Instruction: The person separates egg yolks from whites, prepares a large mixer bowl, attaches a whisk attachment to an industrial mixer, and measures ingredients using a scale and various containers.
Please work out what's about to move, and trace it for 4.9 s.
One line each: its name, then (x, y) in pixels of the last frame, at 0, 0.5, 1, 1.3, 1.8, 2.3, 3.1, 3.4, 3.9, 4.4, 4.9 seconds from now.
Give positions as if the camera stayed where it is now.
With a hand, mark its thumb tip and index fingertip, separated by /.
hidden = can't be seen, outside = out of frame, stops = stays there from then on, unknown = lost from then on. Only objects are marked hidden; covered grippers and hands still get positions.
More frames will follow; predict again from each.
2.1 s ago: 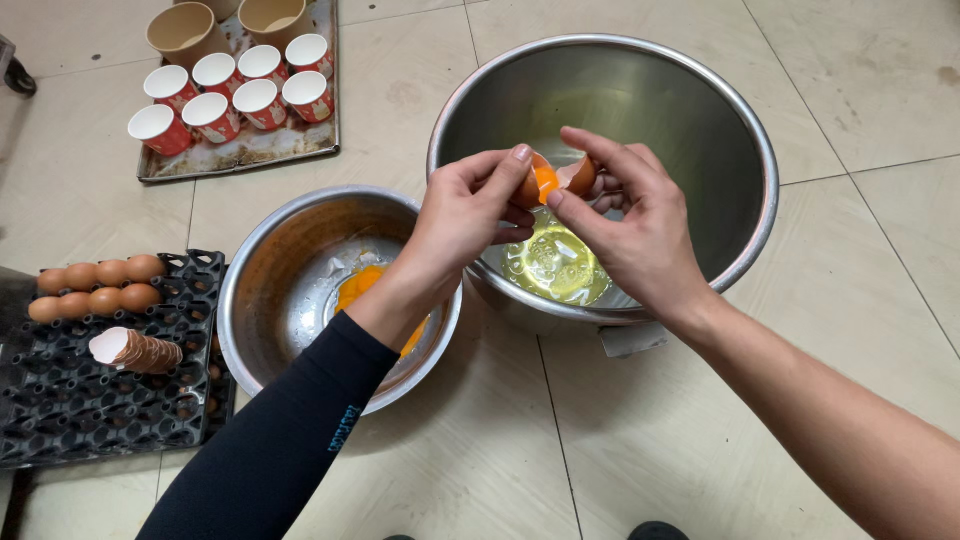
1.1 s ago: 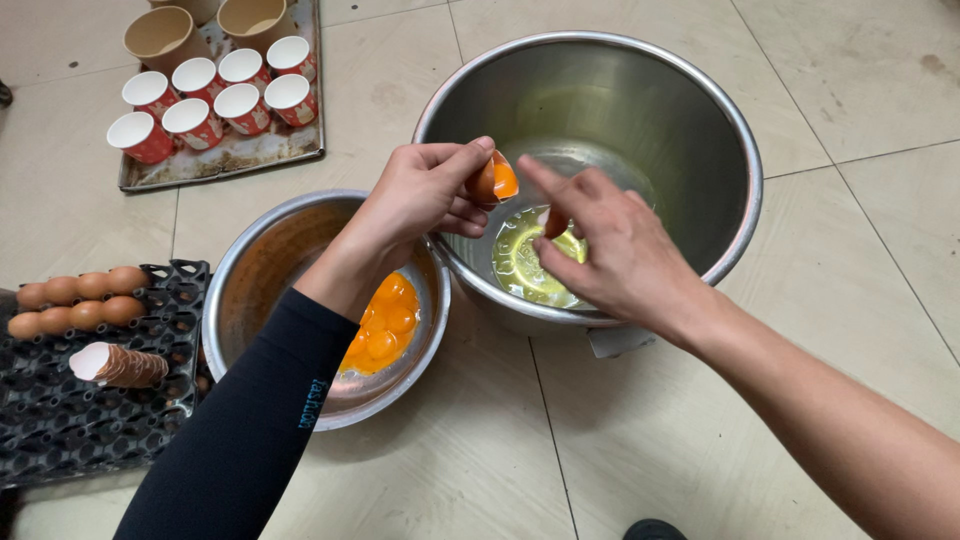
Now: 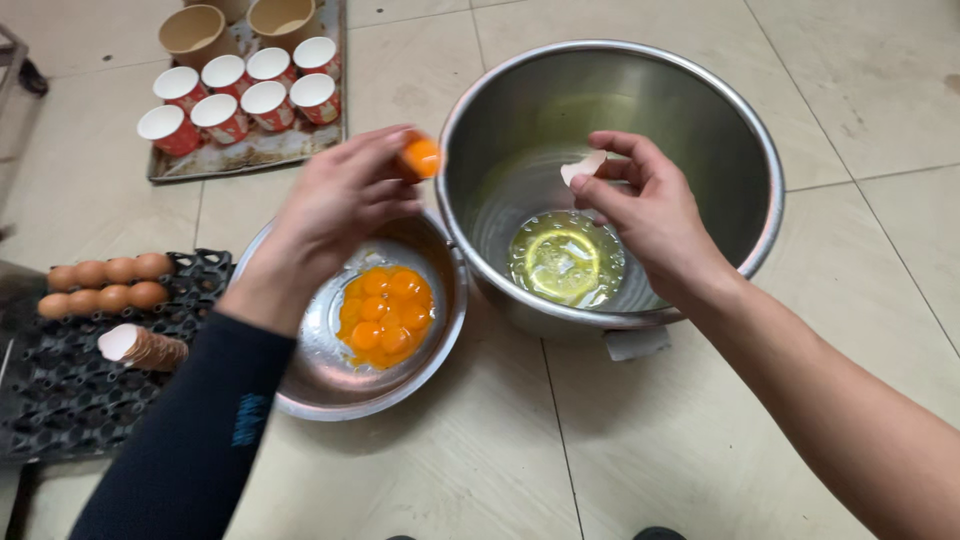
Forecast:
brown egg: (149, 294) (149, 294) (149, 294) (149, 294) (149, 294) (152, 295) (146, 225) (350, 207) (529, 258) stops
brown eggshell half: (418, 156) (367, 220) (313, 286) (253, 297) (90, 342) hidden hidden hidden hidden hidden hidden
brown eggshell half: (583, 170) (374, 253) (332, 281) (252, 296) (90, 342) hidden hidden hidden hidden hidden hidden
left hand: (391, 139)/(416, 139) (322, 280)/(321, 234) (320, 310)/(305, 259) (259, 319)/(246, 279) (97, 349)/(68, 323) (129, 309)/(138, 293) (131, 227)/(114, 201) (318, 212)/(344, 166) (524, 302)/(552, 255) stops
right hand: (576, 178)/(586, 136) (377, 270)/(372, 228) (354, 305)/(344, 265) (313, 310)/(314, 266) (253, 292)/(248, 269) (201, 274)/(194, 267) (214, 209)/(214, 204) (448, 189)/(433, 179) (552, 309)/(532, 287) (547, 309)/(537, 303) (547, 307)/(530, 297)

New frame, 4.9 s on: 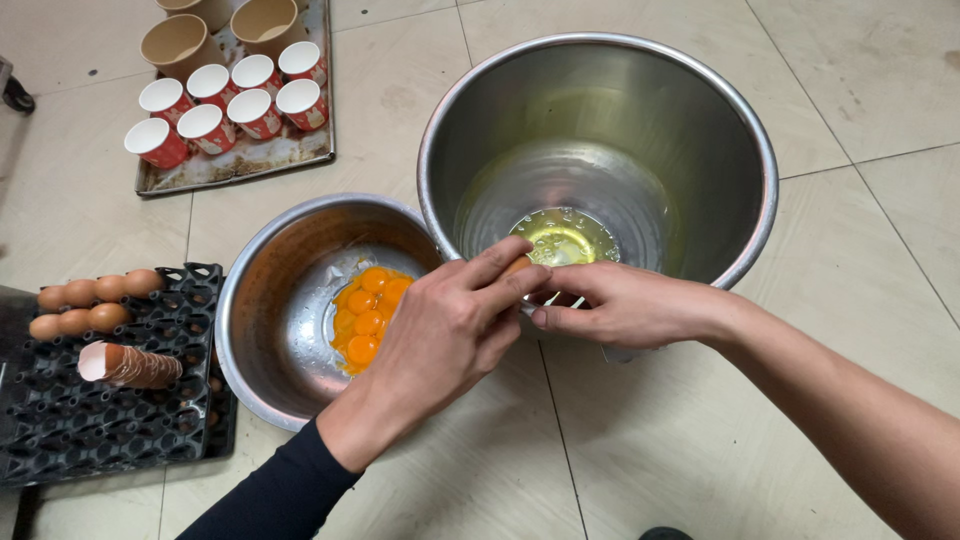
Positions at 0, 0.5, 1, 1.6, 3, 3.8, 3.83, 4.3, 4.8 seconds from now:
brown egg: (518, 270) (511, 262) (493, 246) (549, 214) (555, 196) (546, 195) (546, 195) (566, 194) (562, 193)
left hand: (515, 314)/(540, 267) (512, 306)/(535, 262) (509, 255)/(529, 214) (548, 220)/(538, 178) (547, 203)/(534, 172) (517, 167)/(534, 159) (523, 168)/(535, 159) (498, 154)/(505, 98) (533, 165)/(544, 173)
right hand: (538, 318)/(522, 306) (534, 319)/(518, 299) (539, 259)/(522, 209) (556, 234)/(550, 191) (563, 209)/(567, 173) (584, 196)/(560, 176) (583, 196)/(558, 177) (595, 188)/(568, 168) (594, 181)/(567, 166)

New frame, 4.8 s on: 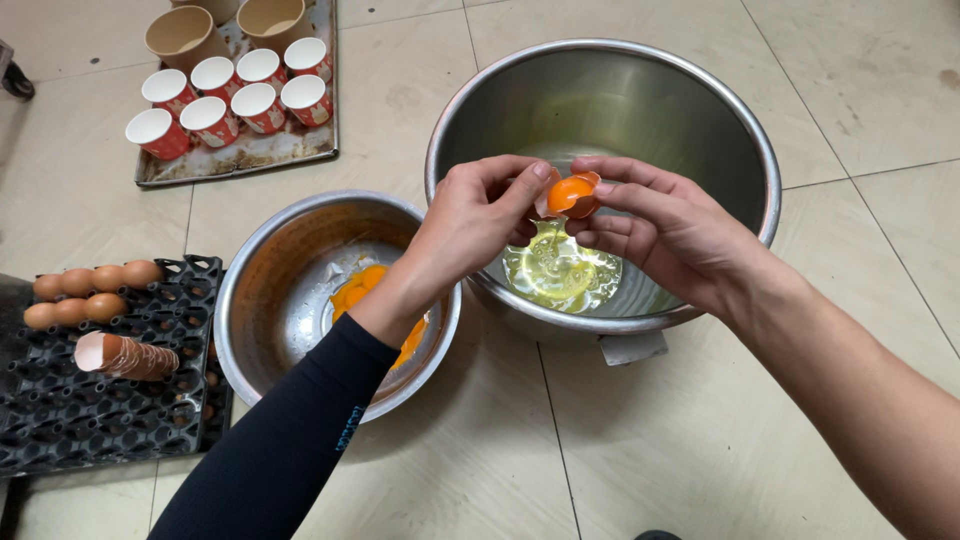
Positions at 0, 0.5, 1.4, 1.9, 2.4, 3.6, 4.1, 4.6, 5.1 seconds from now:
brown egg: (570, 195) (540, 189) (569, 194) (532, 189) (522, 185) (332, 239) (285, 263) (311, 303) outside
brown eggshell half: (578, 198) (593, 198) (577, 196) (603, 187) (579, 220) (435, 217) (379, 294) (311, 306) outside
left hand: (543, 167)/(552, 175) (531, 160)/(542, 161) (545, 175)/(544, 165) (519, 160)/(541, 173) (509, 151)/(532, 173) (329, 223)/(330, 210) (259, 253)/(290, 239) (311, 330)/(287, 285) (27, 333)/outside
right hand: (603, 184)/(575, 168) (608, 183)/(589, 173) (598, 184)/(572, 168) (616, 176)/(592, 151) (570, 218)/(558, 152) (450, 206)/(430, 191) (393, 294)/(377, 275) (339, 284)/(324, 282) (243, 316)/(239, 317)

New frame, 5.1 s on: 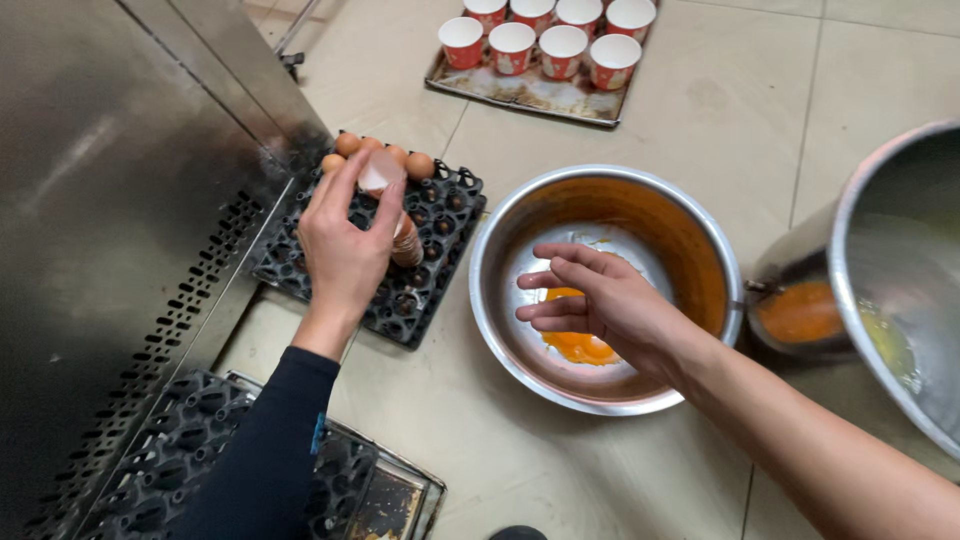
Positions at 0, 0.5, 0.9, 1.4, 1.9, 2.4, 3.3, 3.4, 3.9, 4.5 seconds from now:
stack of nested eggshells: (403, 240) (402, 237) (391, 218) (666, 134) outside hidden hidden hidden hidden hidden
brown egg: (379, 174) (396, 223) hidden hidden hidden hidden hidden hidden hidden hidden
left hand: (399, 191)/(379, 164) (422, 275)/(390, 234) (418, 255)/(393, 227) (697, 211)/(670, 162) outside unknown
right hand: (560, 261)/(536, 255) (545, 264)/(528, 259) (559, 263)/(546, 253) (944, 257)/outside outside unknown

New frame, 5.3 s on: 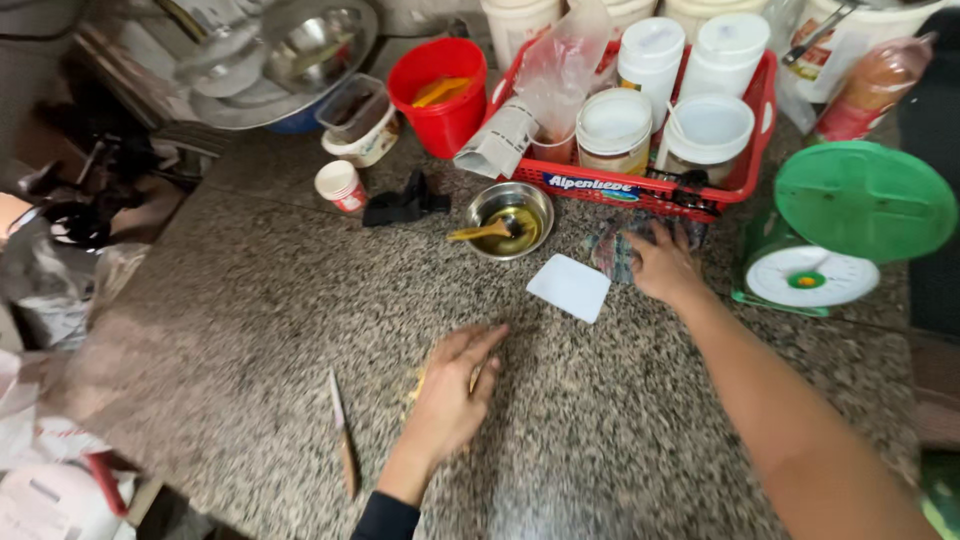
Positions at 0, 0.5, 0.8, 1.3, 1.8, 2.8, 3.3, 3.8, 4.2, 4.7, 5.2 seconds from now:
dark patterned cloth: (630, 245) (683, 284) (705, 357) (730, 534) (660, 422) (746, 472) hidden hidden hidden hidden hidden
left hand: (493, 366)/(500, 328) (578, 328)/(584, 302) (680, 386)/(686, 336) outside/(739, 475) (664, 347)/(687, 386) (761, 466)/(748, 424) unknown
right hand: (636, 266)/(629, 234) (714, 248)/(678, 260) (707, 325)/(677, 318) (806, 424)/(717, 414) (710, 503)/(686, 468) outside unknown

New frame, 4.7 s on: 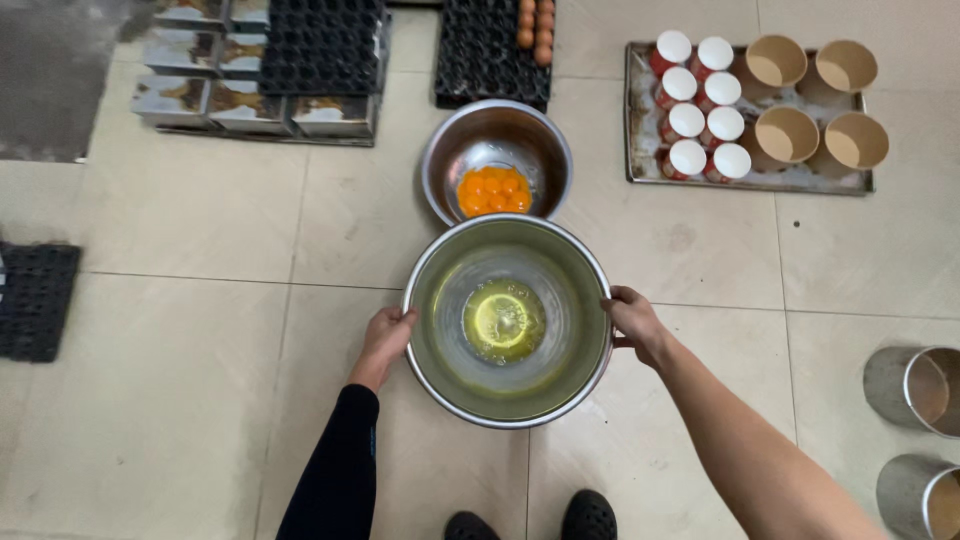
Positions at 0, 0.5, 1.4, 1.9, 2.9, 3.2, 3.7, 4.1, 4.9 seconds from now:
large steel mixer bowl: (507, 321) (312, 251) outside outside outside outside outside outside outside
left hand: (413, 305)/(412, 316) outside/(65, 289) unknown
right hand: (604, 299)/(606, 291) (472, 69)/(470, 117) outside outside outside outside outside outside outside

